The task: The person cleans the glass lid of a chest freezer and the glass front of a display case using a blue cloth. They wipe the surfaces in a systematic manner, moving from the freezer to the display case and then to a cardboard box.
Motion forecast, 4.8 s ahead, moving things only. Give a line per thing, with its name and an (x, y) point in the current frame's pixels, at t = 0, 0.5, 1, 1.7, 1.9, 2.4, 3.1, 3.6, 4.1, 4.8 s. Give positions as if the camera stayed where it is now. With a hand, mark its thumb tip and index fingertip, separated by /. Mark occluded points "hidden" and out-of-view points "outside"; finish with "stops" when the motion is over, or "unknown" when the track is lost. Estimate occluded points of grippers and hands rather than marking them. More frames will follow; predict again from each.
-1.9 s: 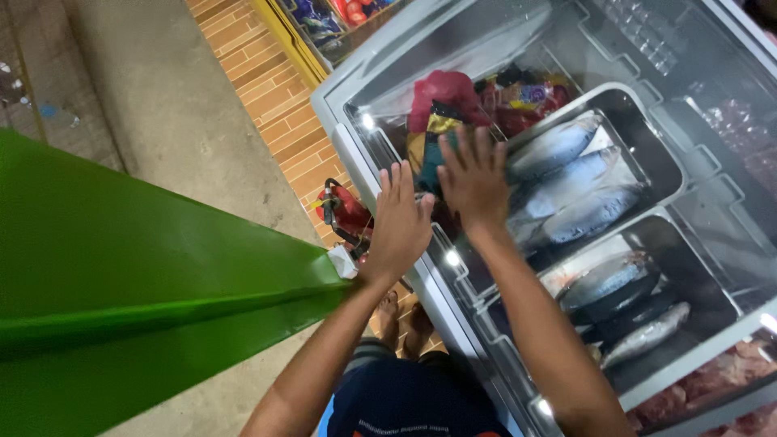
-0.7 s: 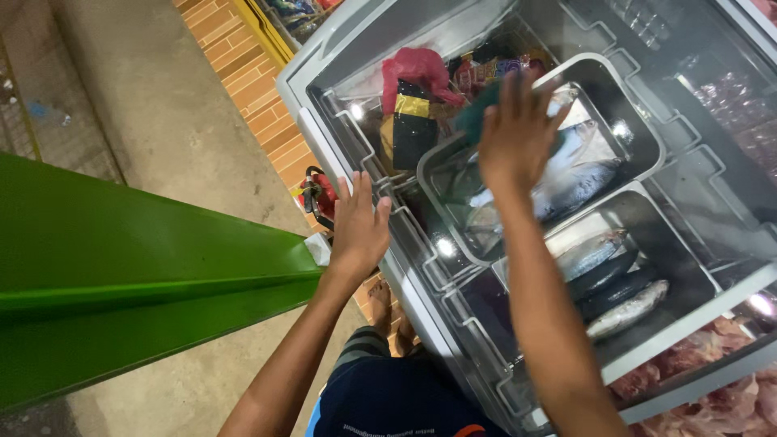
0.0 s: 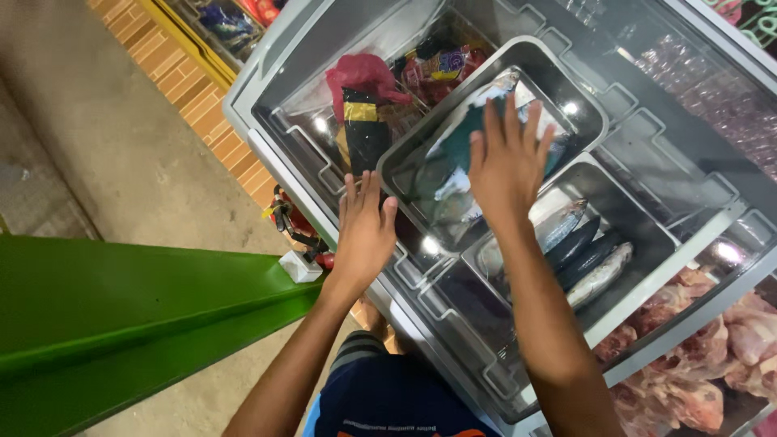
blue-green cleaning cloth: (488, 140) (387, 294) (422, 161) (380, 82) (289, 150) (572, 28) (310, 165) (371, 214) (274, 335) (221, 361)
left hand: (391, 199)/(373, 172) (392, 185)/(387, 159) (389, 140)/(387, 112) (344, 86)/(334, 70) (348, 84)/(335, 63) (334, 101)/(319, 79) (340, 171)/(316, 145) (356, 284)/(332, 246) (230, 365)/(217, 344) (229, 364)/(222, 355)
right hand: (468, 135)/(482, 102) (388, 297)/(374, 275) (393, 175)/(403, 139) (412, 91)/(401, 64) (328, 143)/(326, 129) (555, 19)/outside (318, 171)/(313, 144) (374, 209)/(356, 192) (271, 314)/(258, 297) (211, 374)/(182, 364)

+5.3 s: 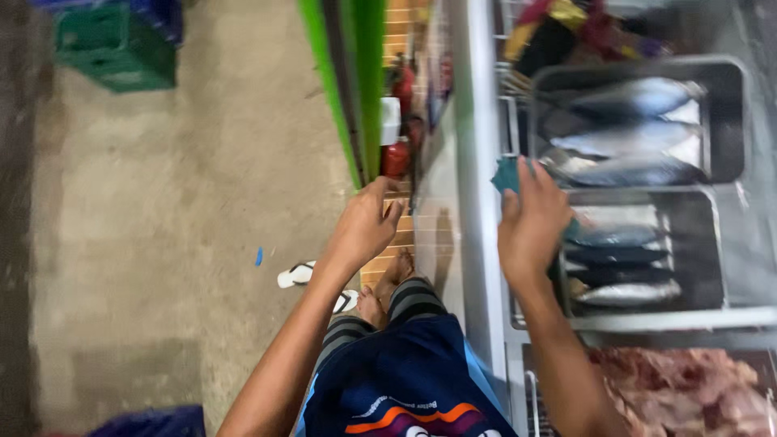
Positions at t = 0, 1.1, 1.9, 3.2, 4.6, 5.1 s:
blue-green cleaning cloth: (517, 185) (594, 231) (660, 322) (529, 349) (602, 258) (750, 370)
left hand: (399, 204)/(396, 191) (465, 214)/(470, 185) (523, 207)/(522, 171) (574, 238)/(586, 199) (610, 220)/(623, 184) (608, 234)/(620, 197)
right hand: (502, 196)/(514, 162) (560, 226)/(573, 196) (636, 299)/(661, 285) (498, 350)/(519, 321) (558, 240)/(586, 220) (722, 329)/(760, 333)

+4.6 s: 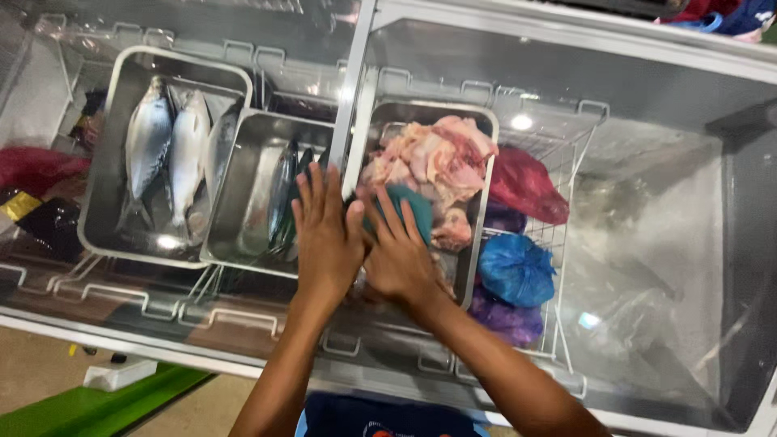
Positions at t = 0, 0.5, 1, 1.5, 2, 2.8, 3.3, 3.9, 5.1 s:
blue-green cleaning cloth: (403, 212) (569, 137) (527, 217) (438, 214) (529, 237) (565, 341) (444, 299) (642, 337) (629, 171)
left hand: (359, 204)/(330, 168) (375, 209)/(345, 173) (379, 213)/(354, 172) (412, 245)/(395, 199) (343, 242)/(332, 199) (426, 267)/(421, 220) (472, 291)/(468, 244) (478, 278)/(468, 232) (393, 214)/(374, 178)
right hand: (366, 245)/(357, 211) (523, 136)/(541, 105) (495, 214)/(507, 181) (407, 240)/(420, 203) (495, 223)/(522, 204) (540, 332)/(574, 320) (437, 288)/(449, 262) (613, 311)/(651, 300) (601, 161)/(632, 138)

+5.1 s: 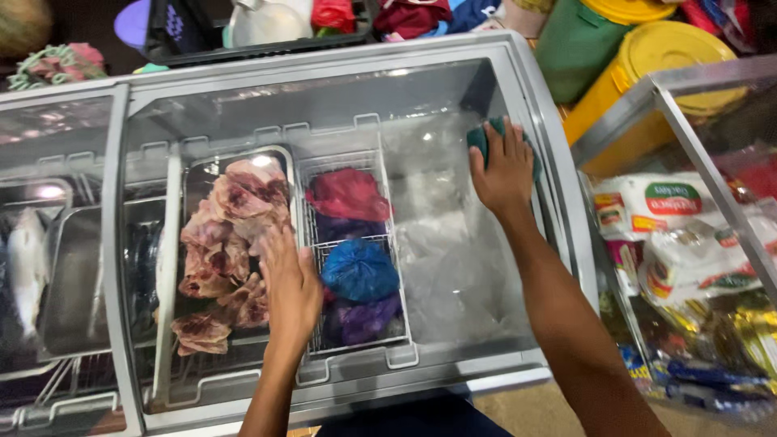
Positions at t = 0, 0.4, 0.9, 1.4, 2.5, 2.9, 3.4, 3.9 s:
blue-green cleaning cloth: (498, 148) (288, 246) (424, 95) (482, 147) (467, 308) (500, 208) (366, 251) (485, 238)
left hand: (307, 248)/(285, 223) (275, 240)/(248, 215) (267, 221)/(246, 197) (341, 212)/(330, 188) (436, 261)/(425, 229) (369, 251)/(351, 222) (342, 243)/(313, 218) (425, 237)/(410, 202)
right hand: (472, 148)/(489, 122) (258, 264)/(252, 229) (389, 94)/(400, 69) (468, 156)/(484, 126) (446, 317)/(462, 287) (473, 215)/(489, 185) (333, 278)/(326, 241) (480, 251)/(483, 227)

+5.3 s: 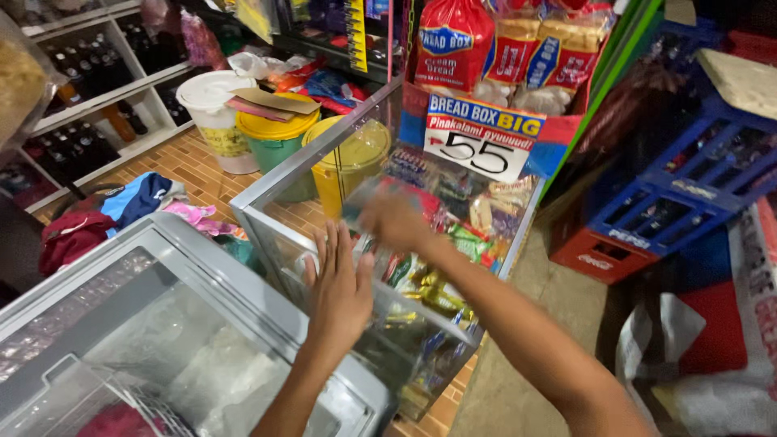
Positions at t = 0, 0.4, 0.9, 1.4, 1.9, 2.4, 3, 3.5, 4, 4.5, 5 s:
blue-green cleaning cloth: (376, 209) (460, 180) (366, 184) (275, 174) (285, 156) (410, 158) (488, 162) (404, 172) (322, 149) (303, 184) (425, 166)
left hand: (368, 257)/(340, 225) (358, 194)/(329, 175) (325, 181)/(298, 165) (301, 181)/(272, 161) (300, 176)/(272, 159) (380, 188)/(358, 163) (398, 181)/(376, 158) (317, 169)/(291, 156) (298, 172)/(279, 158) (284, 172)/(271, 157) (383, 188)/(364, 166)
right hand: (369, 222)/(365, 206) (440, 200)/(433, 177) (361, 207)/(346, 182) (285, 196)/(266, 172) (286, 176)/(274, 156) (394, 181)/(388, 156) (478, 182)/(471, 159) (397, 200)/(385, 174) (321, 165)/(311, 146) (292, 221)/(274, 197) (410, 195)/(402, 168)

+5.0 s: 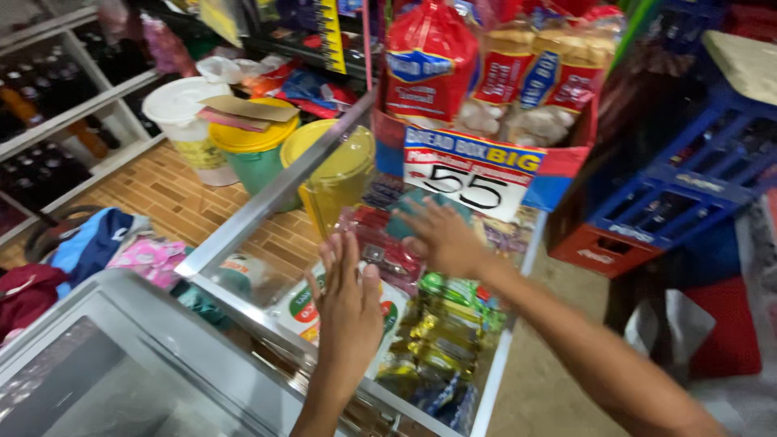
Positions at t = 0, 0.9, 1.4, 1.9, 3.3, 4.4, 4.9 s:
blue-green cleaning cloth: (422, 216) (518, 225) (563, 239) (531, 314) (548, 335) (510, 305) (355, 256)
left hand: (370, 267)/(344, 233) (466, 289)/(441, 253) (483, 344)/(434, 307) (486, 375)/(433, 352) (489, 374)/(440, 346) (424, 344)/(371, 329) (281, 285)/(233, 282)
right hand: (406, 254)/(394, 219) (511, 245)/(501, 217) (560, 247)/(553, 226) (523, 341)/(506, 316) (544, 362)/(515, 328) (507, 314)/(469, 286) (346, 267)/(318, 244)

